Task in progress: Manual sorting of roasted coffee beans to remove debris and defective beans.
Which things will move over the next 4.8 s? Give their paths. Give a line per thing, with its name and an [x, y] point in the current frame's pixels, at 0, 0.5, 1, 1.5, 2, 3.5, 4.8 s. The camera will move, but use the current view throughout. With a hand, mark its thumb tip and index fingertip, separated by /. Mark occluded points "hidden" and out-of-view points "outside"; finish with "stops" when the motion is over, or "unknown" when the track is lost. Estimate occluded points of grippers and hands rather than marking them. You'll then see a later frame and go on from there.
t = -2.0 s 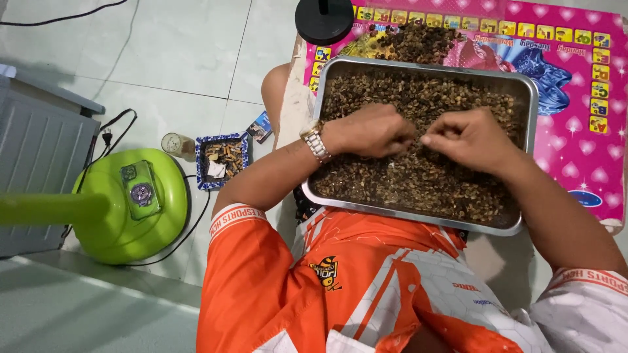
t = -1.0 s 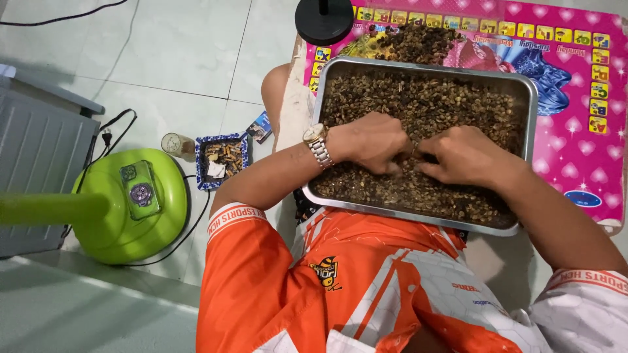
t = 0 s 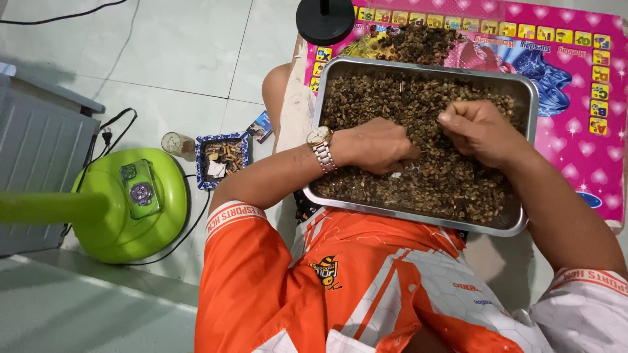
left hand: [398, 165]/[398, 159] [403, 147]/[400, 148] [398, 141]/[400, 140] [410, 118]/[408, 118] [396, 160]/[392, 157] [392, 93]/[392, 91] [390, 145]/[388, 135]
right hand: [444, 117]/[456, 131] [434, 128]/[439, 139] [423, 157]/[422, 151] [421, 154]/[426, 151] [432, 130]/[439, 141] [519, 244]/[506, 234] [446, 246]/[437, 236]

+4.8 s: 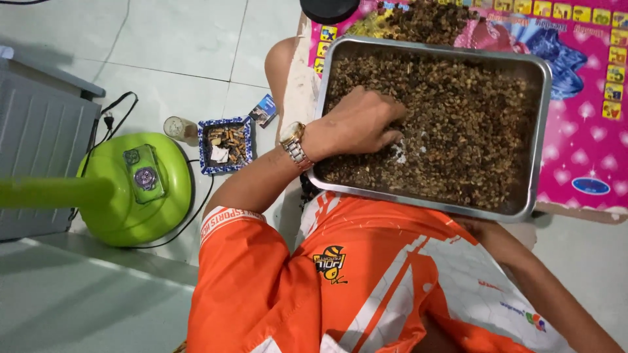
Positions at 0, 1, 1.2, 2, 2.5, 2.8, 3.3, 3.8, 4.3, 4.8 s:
left hand: [394, 133]/[391, 123] [387, 132]/[386, 121] [389, 133]/[386, 122] [392, 124]/[393, 112] [393, 113]/[393, 112] [394, 103]/[394, 105] [391, 112]/[392, 109] [393, 115]/[393, 106] [395, 92]/[397, 92] [388, 101]/[400, 105]
right hand: [453, 237]/[443, 226] [460, 230]/[448, 216] [460, 231]/[448, 220] [486, 126]/[492, 98] [431, 129]/[427, 114] [434, 112]/[432, 104] [446, 100]/[434, 90] [462, 92]/[441, 92] [432, 125]/[432, 114] [429, 134]/[434, 115]

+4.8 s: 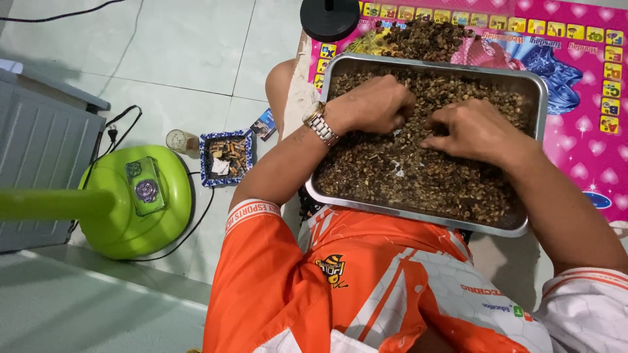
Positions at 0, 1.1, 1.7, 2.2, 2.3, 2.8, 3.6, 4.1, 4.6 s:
small bunch of dark coffee beans: hidden hidden hidden [469, 122] [466, 124] hidden hidden hidden [484, 124]
left hand: [393, 113]/[404, 118] [390, 126]/[395, 129] [394, 138]/[397, 132] [393, 128]/[392, 130] [396, 124]/[393, 129] [388, 146]/[399, 136] [415, 133]/[404, 131] [393, 125]/[395, 128] [400, 139]/[399, 125]
right hand: [431, 146]/[435, 128] [429, 145]/[425, 127] [435, 139]/[433, 135] [460, 112]/[453, 118] [448, 114]/[445, 122] [430, 154]/[424, 132] [445, 111]/[441, 115] [436, 140]/[434, 136] [463, 110]/[465, 117]

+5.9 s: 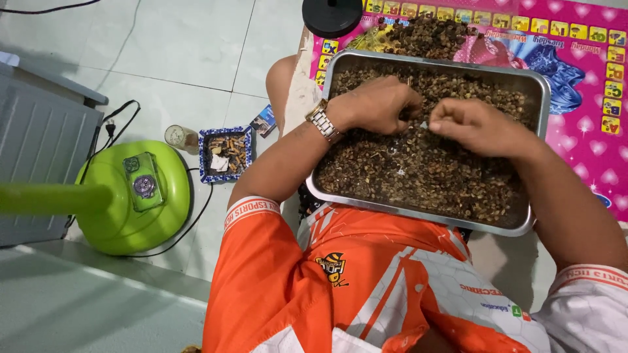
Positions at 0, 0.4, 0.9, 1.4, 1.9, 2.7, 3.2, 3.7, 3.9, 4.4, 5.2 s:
left hand: [397, 124]/[403, 120] [399, 135]/[401, 124] [408, 113]/[399, 118] [414, 116]/[407, 114] [432, 59]/[422, 16] [390, 132]/[394, 135] [390, 141]/[399, 136] [394, 131]/[395, 132] [399, 123]/[398, 126] [398, 117]/[402, 121] [394, 118]/[399, 123]
right hand: [437, 129]/[440, 132] [473, 99]/[466, 109] [458, 57]/[466, 84] [447, 61]/[441, 46] [428, 129]/[431, 93] [438, 147]/[431, 137] [442, 139]/[432, 131] [436, 153]/[434, 147] [436, 143]/[433, 138] [439, 137]/[428, 130] [435, 139]/[428, 132]

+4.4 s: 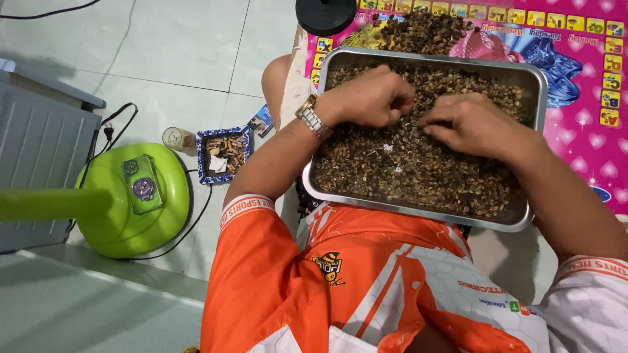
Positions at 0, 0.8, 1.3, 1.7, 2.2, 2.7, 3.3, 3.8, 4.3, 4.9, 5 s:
left hand: [393, 113]/[397, 116] [390, 114]/[394, 119] [386, 128]/[389, 128] [403, 83]/[407, 87] [412, 20]/[409, 24] [372, 124]/[378, 124] [392, 116]/[401, 115] [390, 123]/[395, 119] [390, 139]/[397, 127] [381, 131]/[389, 119] [379, 131]/[385, 123]
right hand: [435, 131]/[424, 124] [431, 134]/[424, 126] [429, 133]/[425, 125] [442, 101]/[439, 93] [453, 30]/[451, 18] [432, 146]/[425, 123] [430, 130]/[426, 121] [433, 130]/[429, 121] [423, 132]/[432, 133] [440, 127]/[438, 121] [440, 126]/[437, 120]

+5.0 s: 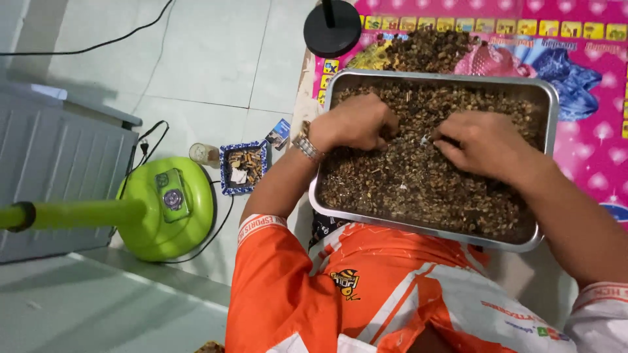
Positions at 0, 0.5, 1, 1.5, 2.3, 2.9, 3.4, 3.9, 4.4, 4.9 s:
left hand: [383, 145]/[389, 137] [392, 150]/[399, 141] [403, 133]/[405, 131] [400, 108]/[410, 112] [399, 143]/[406, 135] [402, 127]/[400, 127] [408, 129]/[402, 129] [405, 137]/[406, 132] [399, 142]/[398, 139] [413, 114]/[408, 123]
right hand: [446, 140]/[443, 134] [461, 136]/[454, 128] [450, 151]/[447, 138] [455, 138]/[444, 127] [430, 152]/[428, 131] [443, 146]/[434, 139] [436, 152]/[434, 136] [443, 136]/[436, 130] [461, 124]/[452, 116] [435, 163]/[432, 146]

